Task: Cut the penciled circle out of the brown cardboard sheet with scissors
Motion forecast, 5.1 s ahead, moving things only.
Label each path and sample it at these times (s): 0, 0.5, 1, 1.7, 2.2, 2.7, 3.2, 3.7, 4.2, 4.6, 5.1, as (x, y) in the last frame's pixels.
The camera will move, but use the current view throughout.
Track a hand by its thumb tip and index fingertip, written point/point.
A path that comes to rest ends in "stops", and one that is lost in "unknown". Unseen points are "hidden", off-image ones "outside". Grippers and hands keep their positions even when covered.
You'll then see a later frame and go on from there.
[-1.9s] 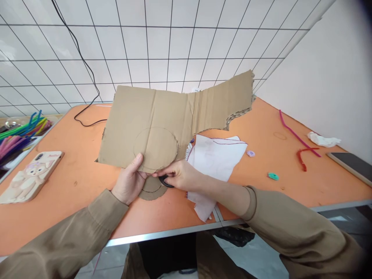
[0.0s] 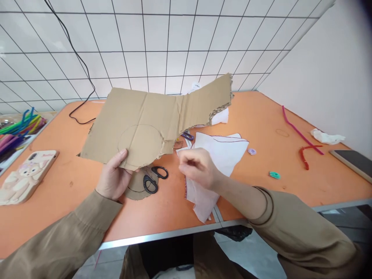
brown cardboard sheet with penciled circle: (156, 122) (160, 125) (162, 128) (165, 118) (162, 125) (138, 118) (140, 122) (124, 116) (106, 116) (116, 121) (115, 119)
black-handled scissors: (151, 177) (151, 177) (151, 177) (151, 177) (151, 177) (149, 175) (152, 174) (155, 169) (163, 162) (166, 156) (165, 158)
left hand: (130, 149)/(133, 142) (136, 152)/(132, 137) (143, 155)/(140, 147) (148, 159)/(145, 157) (149, 155)/(151, 151) (127, 147)/(128, 139) (128, 149)/(129, 142) (118, 145)/(113, 135) (104, 142)/(100, 135) (119, 142)/(110, 132) (122, 142)/(116, 130)
right hand: (175, 159)/(183, 173) (179, 148)/(172, 149) (179, 144)/(181, 146) (181, 137)/(190, 151) (178, 136)/(179, 145) (150, 187)/(151, 171) (152, 187)/(150, 167) (166, 175)/(150, 162) (168, 179)/(162, 166) (162, 182)/(162, 164) (162, 167)/(165, 162)

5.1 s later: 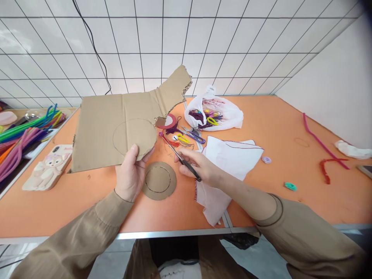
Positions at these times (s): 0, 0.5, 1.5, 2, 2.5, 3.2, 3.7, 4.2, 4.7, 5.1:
brown cardboard sheet with penciled circle: (134, 120) (145, 119) (139, 118) (142, 120) (144, 118) (146, 120) (147, 120) (147, 119) stops
left hand: (140, 143)/(133, 130) (147, 148)/(142, 136) (146, 148)/(139, 135) (145, 147)/(140, 136) (150, 149)/(136, 134) (148, 149)/(142, 137) (148, 150)/(140, 135) stops
right hand: (176, 169)/(178, 164) (177, 165)/(178, 159) (175, 165)/(172, 161) (172, 168)/(173, 161) (177, 161)/(173, 159) (176, 164)/(175, 161) (186, 164)/(177, 162) (186, 162)/(178, 162) (182, 163)/(179, 163) (183, 166)/(176, 161)

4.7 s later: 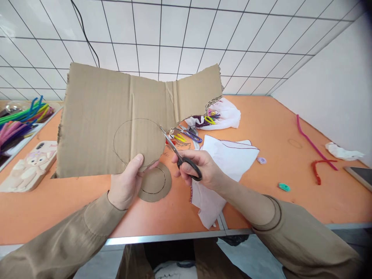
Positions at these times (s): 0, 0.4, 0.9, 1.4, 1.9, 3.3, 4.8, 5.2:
brown cardboard sheet with penciled circle: (141, 114) (141, 112) (139, 110) (141, 106) (117, 99) (160, 126) (143, 111) (142, 111)
black-handled scissors: (180, 158) (178, 158) (176, 157) (174, 160) (201, 172) (188, 144) (180, 159) (180, 157)
left hand: (142, 151)/(132, 134) (142, 152)/(133, 135) (143, 152)/(132, 133) (140, 149)/(131, 132) (122, 139)/(122, 129) (150, 153)/(154, 143) (142, 151)/(136, 137) (141, 151)/(142, 141)
right hand: (178, 164)/(174, 163) (179, 168)/(171, 162) (180, 165)/(170, 162) (170, 171)/(167, 162) (203, 197)/(183, 174) (175, 154)/(183, 143) (180, 169)/(172, 163) (180, 168)/(175, 164)

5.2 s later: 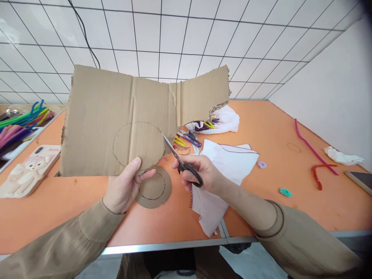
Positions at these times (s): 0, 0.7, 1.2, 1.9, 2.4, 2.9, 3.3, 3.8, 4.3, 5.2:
brown cardboard sheet with penciled circle: (142, 116) (147, 120) (147, 119) (151, 121) (151, 121) (155, 125) (154, 123) (157, 123) stops
left hand: (142, 156)/(143, 145) (147, 160)/(151, 155) (144, 158)/(149, 152) (146, 160)/(147, 159) (147, 161)/(146, 163) (147, 159)/(150, 156) (148, 160)/(148, 158) (147, 163)/(146, 178) (148, 161)/(148, 167) (145, 158)/(144, 145)
right hand: (180, 174)/(175, 169) (188, 172)/(176, 169) (184, 172)/(177, 169) (186, 171)/(178, 168) (187, 172)/(181, 170) (189, 169)/(179, 168) (188, 169)/(178, 168) (184, 172)/(182, 170) (182, 173)/(182, 169) (182, 169)/(178, 169)

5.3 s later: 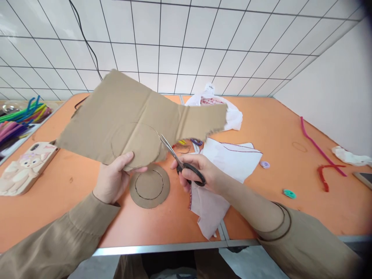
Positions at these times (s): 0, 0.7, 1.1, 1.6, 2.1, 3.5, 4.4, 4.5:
brown cardboard sheet with penciled circle: (148, 122) (148, 126) (170, 131) (175, 127) (159, 122) (152, 121) (157, 122) (154, 119)
black-handled scissors: (180, 164) (164, 185) (163, 189) (156, 187) (148, 180) (153, 184) (189, 154) (189, 159)
left hand: (134, 150)/(136, 139) (137, 149)/(155, 162) (147, 148)/(159, 168) (141, 150)/(149, 169) (131, 148)/(144, 159) (139, 145)/(147, 174) (141, 152)/(144, 140) (140, 151)/(144, 141)
right hand: (179, 172)/(174, 170) (164, 202)/(172, 186) (168, 200)/(174, 192) (168, 198)/(167, 195) (170, 183)/(161, 186) (155, 199)/(142, 189) (211, 148)/(177, 143) (204, 151)/(178, 146)

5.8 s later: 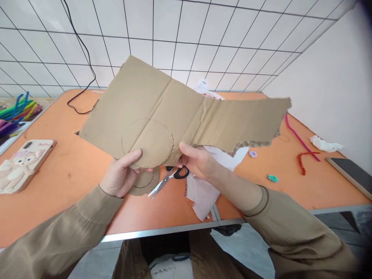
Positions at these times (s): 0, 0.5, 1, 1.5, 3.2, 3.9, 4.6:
brown cardboard sheet with penciled circle: (164, 116) (167, 123) (166, 127) (167, 126) (149, 122) (145, 118) (146, 115)
left hand: (143, 150)/(144, 144) (148, 152)/(149, 149) (147, 151)/(148, 148) (149, 153)/(145, 138) (145, 152)/(140, 152) unknown
right hand: (177, 144)/(176, 157) (176, 143)/(175, 147) (175, 141)/(176, 152) (177, 147)/(186, 160) (172, 143)/(169, 153) (168, 150)/(168, 159) (165, 152)/(168, 160)

